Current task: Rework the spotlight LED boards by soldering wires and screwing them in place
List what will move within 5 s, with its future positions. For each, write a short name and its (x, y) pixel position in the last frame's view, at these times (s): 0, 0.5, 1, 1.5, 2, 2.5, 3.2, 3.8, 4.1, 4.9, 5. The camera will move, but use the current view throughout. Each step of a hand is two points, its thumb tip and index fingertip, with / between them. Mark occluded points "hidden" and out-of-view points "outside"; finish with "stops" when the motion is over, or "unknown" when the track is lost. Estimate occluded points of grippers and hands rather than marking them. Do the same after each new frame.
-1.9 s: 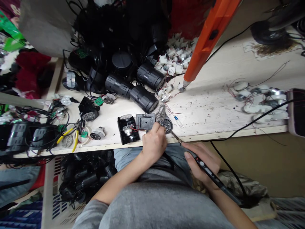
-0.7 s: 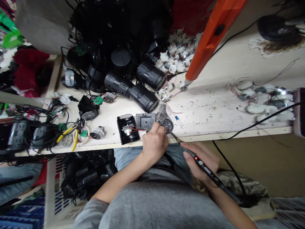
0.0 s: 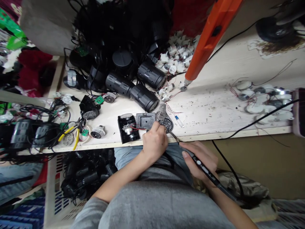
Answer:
black soldering iron: (203, 166) (203, 166) (202, 166) (203, 166) (202, 165) (203, 166) (202, 165) (203, 165) (204, 166) (198, 179) (188, 185)
left hand: (162, 130)/(163, 132) (162, 130)/(163, 133) (162, 131)/(163, 132) (162, 131)/(163, 132) (162, 131)/(164, 132) (161, 130)/(164, 131) (162, 131)/(164, 132) (162, 131)/(164, 133) (162, 131)/(164, 133) (150, 144)/(152, 146) (142, 148)/(144, 150)
right hand: (185, 151)/(180, 146) (186, 151)/(180, 145) (185, 150)/(179, 146) (187, 152)/(181, 146) (185, 150)/(180, 146) (188, 151)/(182, 146) (185, 150)/(180, 146) (186, 151)/(180, 146) (186, 151)/(181, 146) (182, 162)/(175, 154) (174, 171)/(169, 158)

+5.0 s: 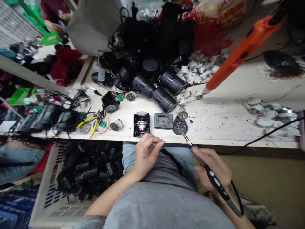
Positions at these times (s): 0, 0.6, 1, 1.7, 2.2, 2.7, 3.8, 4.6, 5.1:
black soldering iron: (211, 174) (161, 154) (152, 151) (150, 144) (151, 143) (151, 142) (148, 144) (166, 166) (163, 167)
small green circuit board: hidden (137, 143) (138, 144) (137, 137) stops
left hand: (162, 141)/(163, 144) (137, 146)/(137, 149) (131, 143)/(133, 146) (134, 142)/(135, 143) (137, 142)/(136, 144) (136, 142)/(136, 143) (137, 144)/(134, 146) stops
right hand: (195, 164)/(193, 149) (153, 145)/(147, 142) (147, 145)/(143, 142) (143, 138)/(140, 135) (145, 137)/(141, 134) (144, 137)/(141, 135) (142, 139)/(138, 137) (155, 160)/(145, 155) (154, 160)/(143, 157)

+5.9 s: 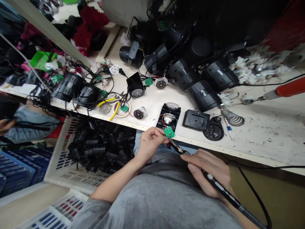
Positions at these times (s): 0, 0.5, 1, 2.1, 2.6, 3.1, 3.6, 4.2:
black soldering iron: (210, 177) (219, 178) hidden (289, 187) hidden hidden outside outside
soldering iron stand with coil spring: (217, 127) (217, 127) (217, 127) (239, 118) outside (290, 122) (286, 120) (281, 121)
right hand: (191, 162)/(182, 158) (197, 162)/(187, 158) unknown

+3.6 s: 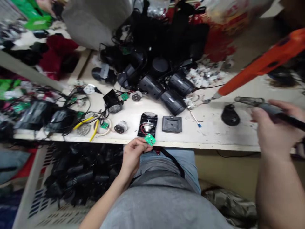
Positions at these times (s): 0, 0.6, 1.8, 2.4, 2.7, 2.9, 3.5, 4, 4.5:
black soldering iron: (276, 113) (240, 106) stops
soldering iron stand with coil spring: (232, 113) (232, 113) (224, 113) stops
small green circuit board: (151, 139) (149, 139) (147, 139) (147, 138) (145, 138) (144, 136) (147, 136) (148, 137) (144, 136)
left hand: (149, 144)/(145, 149) (148, 143)/(143, 147) (146, 143)/(143, 148) (143, 145)/(144, 146) (144, 141)/(137, 127) (145, 137)/(140, 128) (146, 141)/(148, 134) (144, 140)/(147, 136) (143, 139)/(145, 135)
right hand: (248, 108)/(268, 102) (216, 120)/(240, 111) (204, 125)/(214, 123) (152, 144)/(146, 144) (149, 136)/(147, 133) (150, 133)/(147, 133) (151, 134)/(148, 137) (155, 153)/(152, 143) (143, 157)/(143, 153)

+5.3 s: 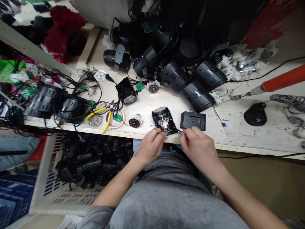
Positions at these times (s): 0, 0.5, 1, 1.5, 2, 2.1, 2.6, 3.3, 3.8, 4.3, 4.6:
right hand: (183, 132)/(183, 138) (183, 132)/(178, 134) (178, 131)/(177, 136) (177, 132)/(174, 133) (175, 137)/(172, 135) (176, 136)/(174, 137) (173, 135)/(172, 134) (175, 131)/(164, 131) (173, 129)/(169, 125) (170, 128)/(168, 131) (170, 130)/(167, 132)

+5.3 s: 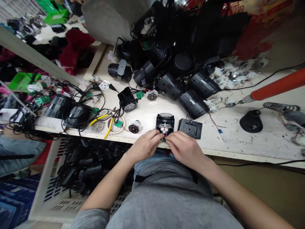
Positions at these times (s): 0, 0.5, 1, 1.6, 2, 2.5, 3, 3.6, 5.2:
open black spotlight housing: (165, 126) (164, 128) (161, 129) (161, 128) (161, 128) (158, 129) (161, 128) (160, 131) (31, 120)
left hand: (160, 141)/(166, 136) (157, 141)/(164, 137) (152, 141)/(161, 137) (155, 141)/(161, 137) (157, 142)/(161, 137) (168, 148)/(160, 138) (169, 138)/(160, 137) (168, 143)/(157, 140) (41, 122)/(28, 126)
right hand: (170, 139)/(165, 141) (182, 92)/(181, 91) (161, 113)/(159, 116) (162, 133)/(153, 117) (163, 131)/(152, 119) (163, 130)/(157, 115) (190, 144)/(190, 136) (213, 134)/(215, 131) unknown

